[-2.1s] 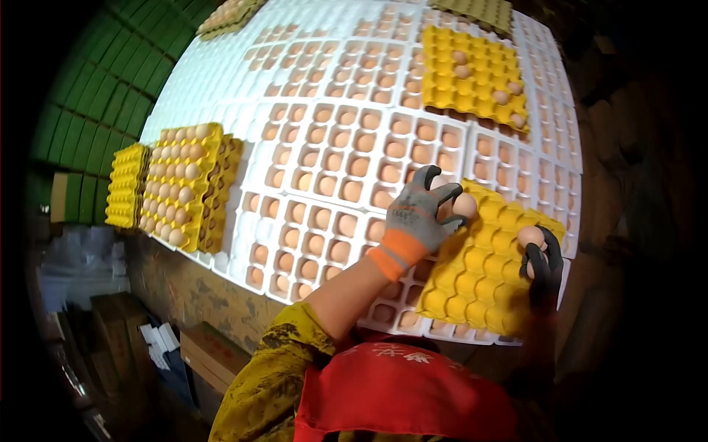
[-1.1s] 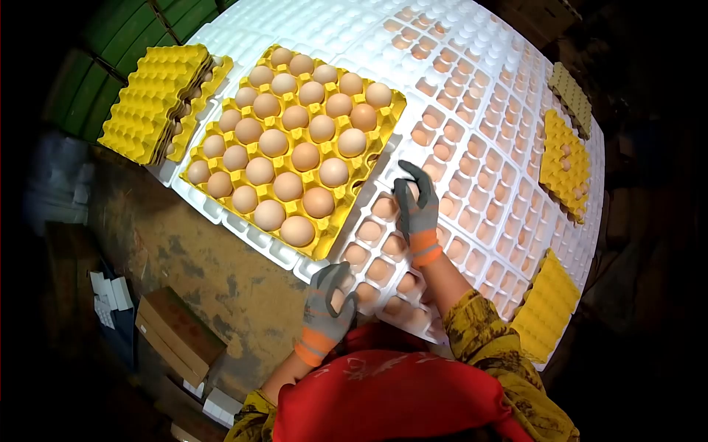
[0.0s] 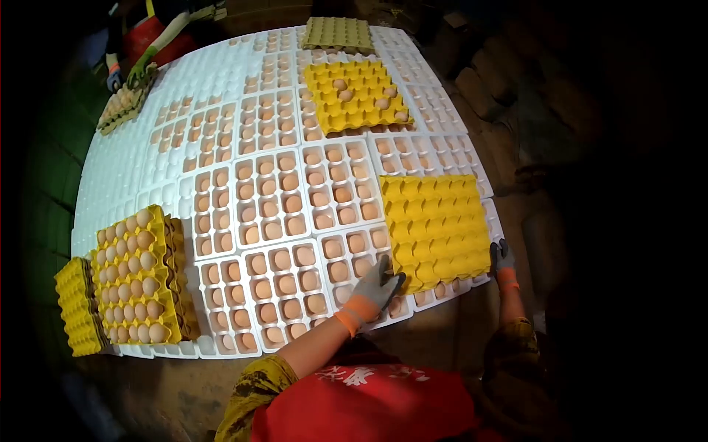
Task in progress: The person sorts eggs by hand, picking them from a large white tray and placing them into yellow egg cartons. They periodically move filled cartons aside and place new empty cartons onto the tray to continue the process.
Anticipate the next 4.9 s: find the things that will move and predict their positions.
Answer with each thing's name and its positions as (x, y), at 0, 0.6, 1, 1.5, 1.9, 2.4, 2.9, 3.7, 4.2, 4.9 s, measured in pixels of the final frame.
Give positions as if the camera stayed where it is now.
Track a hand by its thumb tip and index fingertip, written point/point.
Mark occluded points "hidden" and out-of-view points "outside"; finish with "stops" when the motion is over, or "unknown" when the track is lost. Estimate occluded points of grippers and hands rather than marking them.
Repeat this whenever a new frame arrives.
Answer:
yellow egg tray: (436, 230) (180, 183) (62, 310) (76, 312) (78, 307) stops
yellow egg tray: (133, 276) (133, 276) (133, 276) (133, 276) (133, 276) (144, 280) (154, 275) (259, 252) (250, 263) (250, 253)
yellow egg tray: (152, 278) hidden hidden hidden hidden (159, 283) (163, 278) (254, 257) (244, 268) hidden
left hand: (400, 275)/(386, 257) (147, 318)/(126, 298) (76, 355)/(74, 356) (83, 348)/(86, 353) (84, 354)/(80, 355) (99, 285)/(118, 280) (103, 281)/(121, 279) (175, 260)/(190, 250) (181, 301)/(174, 269) (205, 317)/(208, 293)
right hand: (492, 246)/(500, 239) (301, 216)/(299, 163) (101, 254)/(102, 219) (186, 269)/(194, 243) (195, 286)/(201, 263) (188, 274)/(186, 267) (186, 271)/(187, 267) (335, 257)/(340, 243) (303, 291)/(307, 264) (220, 314)/(218, 288)

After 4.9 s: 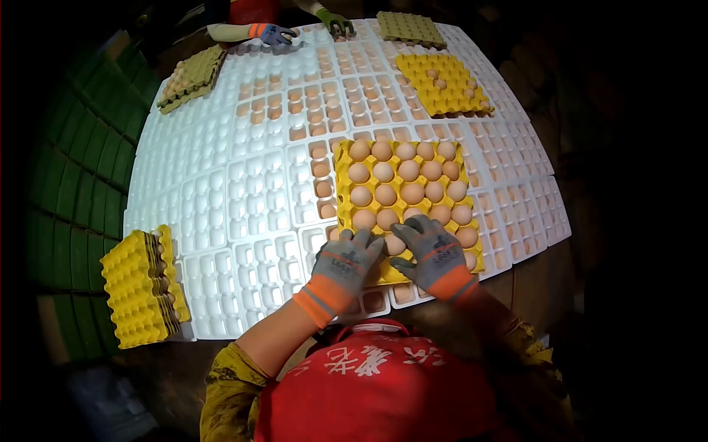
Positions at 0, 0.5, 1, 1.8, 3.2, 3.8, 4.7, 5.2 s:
handful of brown eggs: (356, 245) (354, 209) (216, 192) (193, 125) (210, 135) (210, 135) hidden hidden
handful of brown eggs: (400, 243) (399, 206) (380, 183) (266, 114) hidden hidden hidden hidden
handful of brown eggs: hidden hidden hidden hidden (335, 170) (340, 140) (206, 152) (193, 164)
handful of brown eggs: hidden hidden hidden hidden (416, 175) (390, 145) (237, 136) (266, 131)
left hand: (364, 267)/(373, 241) (362, 241)/(361, 206) (248, 192)/(263, 199) (224, 136)/(223, 129) (332, 169)/(338, 157) (346, 141)/(346, 123) (212, 158)/(206, 148) (193, 162)/(192, 152)
right hand: (398, 256)/(400, 229) (400, 232)/(390, 202) (379, 188)/(379, 176) (266, 120)/(263, 110) (410, 168)/(410, 158) (386, 158)/(384, 128) (235, 149)/(236, 133) (264, 127)/(265, 118)

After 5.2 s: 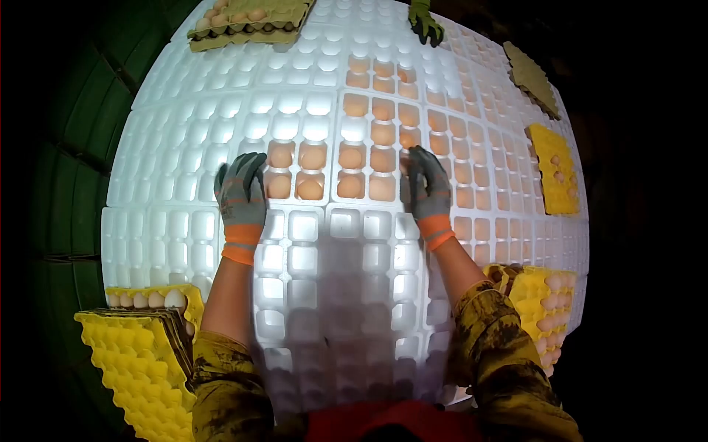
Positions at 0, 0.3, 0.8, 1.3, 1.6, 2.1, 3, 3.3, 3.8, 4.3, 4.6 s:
handful of brown eggs: hidden hidden (545, 370) (548, 370) (554, 362) (559, 346) (323, 226) (293, 225) hidden hidden hidden
handful of brown eggs: hidden hidden (544, 375) (565, 366) (574, 358) (565, 339) (404, 222) (406, 227) hidden hidden hidden
handful of brown eggs: hidden hidden hidden hidden hidden hidden hidden hidden hidden (559, 349) (573, 345)
handful of brown eggs: hidden hidden hidden hidden hidden hidden hidden hidden hidden (574, 367) (571, 346)
left hand: (255, 176)/(256, 156) (285, 182)/(286, 159) (534, 397)/(546, 381) (554, 372)/(554, 361) (560, 364)/(561, 345) (554, 361)/(557, 348) (340, 230)/(326, 199) (284, 214)/(291, 192) (438, 314)/(449, 291) (553, 368)/(563, 352) (576, 347)/(577, 334)
right hand: (410, 171)/(411, 152) (453, 283)/(462, 239) (549, 389)/(558, 376) (564, 375)/(571, 361) (579, 369)/(582, 350) (568, 353)/(576, 337) (397, 231)/(401, 207) (434, 218)/(438, 198) (564, 367)/(583, 346) (568, 371)/(576, 359) (563, 351)/(573, 336)

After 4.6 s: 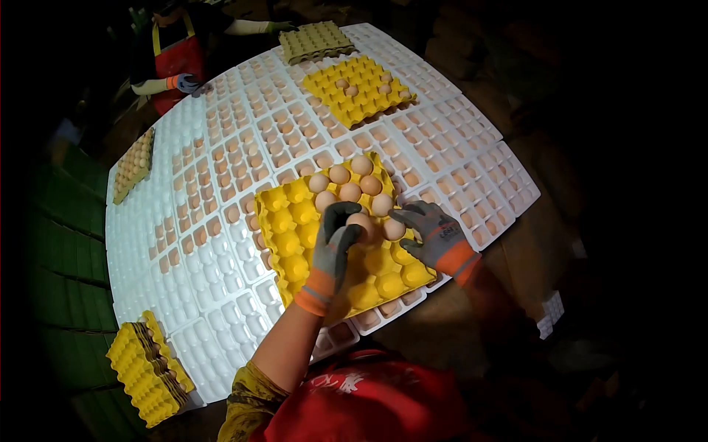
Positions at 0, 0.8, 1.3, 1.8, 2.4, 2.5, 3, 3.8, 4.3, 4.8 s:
handful of brown eggs: (357, 227) (322, 206) (205, 260) (182, 267) (174, 270) hidden hidden hidden hidden hidden
handful of brown eggs: (400, 229) (387, 203) (262, 247) (198, 253) (204, 250) (204, 250) hidden hidden hidden hidden
handful of brown eggs: hidden hidden hidden hidden hidden hidden (307, 184) (279, 171) (203, 234) (186, 281)
handful of brown eggs: hidden hidden hidden hidden hidden hidden (369, 181) (359, 149) (269, 192) (201, 267)
left hand: (360, 227)/(360, 211) (335, 231)/(336, 211) (213, 262)/(202, 251) (186, 272)/(179, 260) (174, 272)/(168, 261) (176, 260)/(171, 248) (328, 213)/(323, 188) (298, 173)/(293, 158) (210, 234)/(214, 229) (202, 285)/(192, 273)
right hand: (404, 242)/(394, 216) (391, 213)/(388, 184) (261, 254)/(263, 233) (202, 255)/(198, 241) (190, 242)/(192, 216) (214, 231)/(210, 199) (378, 190)/(374, 166) (349, 167)/(342, 142) (282, 182)/(278, 176) (207, 278)/(205, 258)

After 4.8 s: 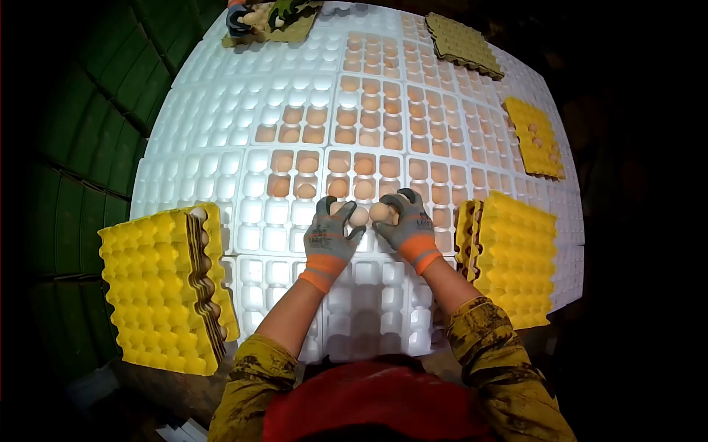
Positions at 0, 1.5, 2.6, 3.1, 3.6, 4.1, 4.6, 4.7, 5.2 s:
yellow egg tray: (513, 260) (515, 254) (143, 295) (148, 290) stops
handful of brown eggs: (348, 214) (361, 235) hidden hidden hidden hidden hidden hidden hidden
handful of brown eggs: (386, 212) (414, 236) hidden hidden hidden hidden hidden hidden hidden
handful of brown eggs: hidden hidden hidden hidden (511, 327) (504, 295) (493, 263) (500, 271) (327, 278)
handful of brown eggs: hidden hidden hidden hidden (531, 318) (540, 294) (530, 244) (511, 240) (510, 250)
left hand: (359, 228)/(349, 204) (489, 310)/(471, 277) (111, 334)/(101, 314) (244, 350)/(234, 326) (487, 320)/(488, 301) (481, 286)/(476, 259) (474, 271)/(478, 252) (484, 278)/(486, 257) (321, 268)/(321, 264)
right hand: (376, 225)/(384, 201) (551, 295)/(557, 282) (178, 368)/(183, 318) (449, 353)/(454, 333) (524, 320)/(524, 302) (531, 303)/(530, 276) (519, 254)/(517, 236) (506, 255)/(503, 235) (497, 260)/(501, 237)

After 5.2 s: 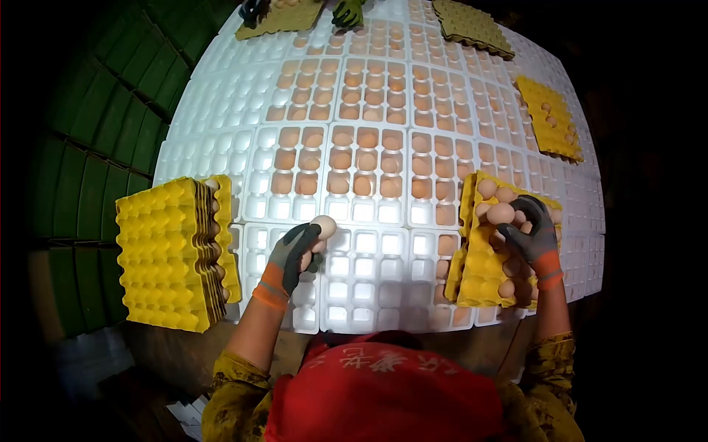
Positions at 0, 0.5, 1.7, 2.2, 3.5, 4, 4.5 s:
handful of brown eggs: (315, 236) (313, 202) (428, 242) hidden hidden hidden hidden
handful of brown eggs: (507, 217) (362, 202) (460, 238) hidden hidden hidden hidden
handful of brown eggs: hidden hidden (515, 288) (503, 255) (305, 238) (297, 239) (292, 239)
handful of brown eggs: hidden hidden (542, 291) (548, 270) (376, 240) stops
left hand: (314, 230)/(318, 229) (333, 220)/(325, 200) (519, 298)/(525, 278) (518, 262)/(516, 238) (322, 251)/(317, 230) (291, 244)/(295, 230) (323, 262)/(322, 241)
right hand: (495, 230)/(500, 206) (366, 218)/(363, 196) (551, 303)/(554, 286) (557, 285)/(557, 263) (375, 254)/(373, 235) (410, 248)/(409, 228) (502, 254)/(501, 245)

